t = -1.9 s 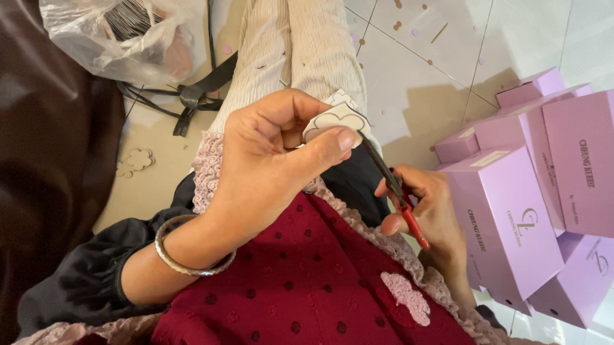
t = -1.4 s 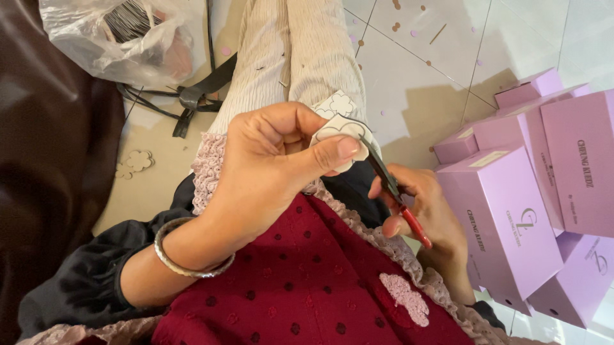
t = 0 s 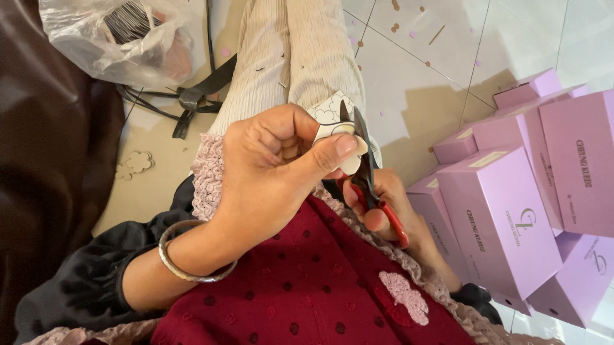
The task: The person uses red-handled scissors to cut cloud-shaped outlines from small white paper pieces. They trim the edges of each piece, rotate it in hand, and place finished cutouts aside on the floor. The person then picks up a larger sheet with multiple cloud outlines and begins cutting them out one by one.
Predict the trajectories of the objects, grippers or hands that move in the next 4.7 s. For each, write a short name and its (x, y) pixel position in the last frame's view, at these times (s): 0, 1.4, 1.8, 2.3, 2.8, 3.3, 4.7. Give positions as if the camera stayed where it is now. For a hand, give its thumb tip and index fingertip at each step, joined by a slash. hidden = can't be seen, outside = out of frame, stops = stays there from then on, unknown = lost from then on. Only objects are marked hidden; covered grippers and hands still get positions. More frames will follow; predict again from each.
red-handled scissors: (367, 182) (375, 186) (376, 186) (375, 186) (370, 185) (367, 175) (383, 186)
small white cloud-shaped paper piece: (342, 144) (333, 144) (332, 148) (331, 149) (333, 141) (334, 125) (329, 123)
left hand: (343, 142)/(332, 150) (339, 144)/(330, 147) (339, 151)/(331, 151) (338, 152)/(329, 151) (342, 149)/(339, 142) (350, 139)/(343, 130) (335, 134)/(327, 147)
right hand: (383, 226)/(363, 207) (391, 230)/(363, 197) (394, 231)/(375, 205) (398, 225)/(376, 207) (386, 228)/(369, 202) (374, 222)/(359, 198) (391, 225)/(374, 198)

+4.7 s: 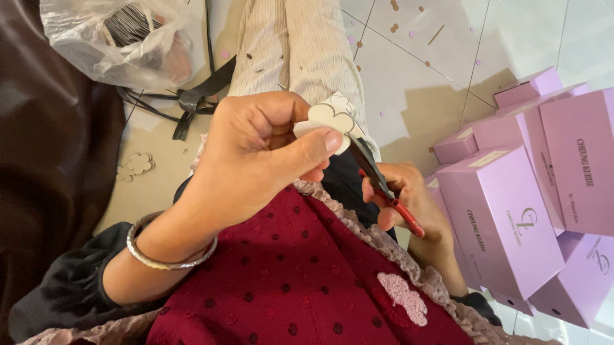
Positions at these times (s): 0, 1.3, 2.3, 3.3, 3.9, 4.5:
red-handled scissors: (382, 187) (400, 168) (387, 191) (381, 196) (368, 196) (362, 197)
small white cloud-shaped paper piece: (326, 125) (327, 107) (339, 136) (345, 154) (354, 163) (358, 165)
left hand: (332, 136)/(324, 149) (327, 118)/(330, 110) (335, 144)/(338, 123) (337, 149)/(343, 134) (352, 159)/(333, 133) (347, 155)/(341, 150)
right hand: (390, 225)/(374, 199) (405, 214)/(377, 181) (392, 236)/(377, 211) (394, 234)/(367, 209) (380, 229)/(345, 208) (380, 231)/(340, 203)

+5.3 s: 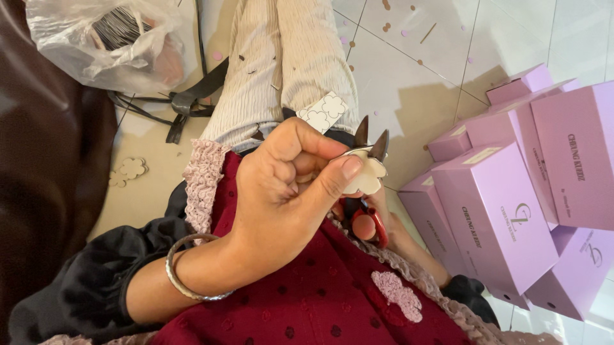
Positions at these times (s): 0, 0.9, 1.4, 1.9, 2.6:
red-handled scissors: (357, 201) (373, 197) (369, 199) (370, 198) (363, 182)
small white cloud-shaped paper piece: (363, 172) (353, 183) (350, 177) (351, 181) (331, 145)
left hand: (348, 164)/(341, 158) (346, 170)/(335, 164) (345, 163)/(334, 159) (347, 165)/(335, 162) (331, 149)/(328, 122)
right hand: (351, 191)/(333, 191) (362, 213)/(356, 198) (356, 195)/(354, 205) (348, 189)/(345, 190) (385, 229)/(351, 196)

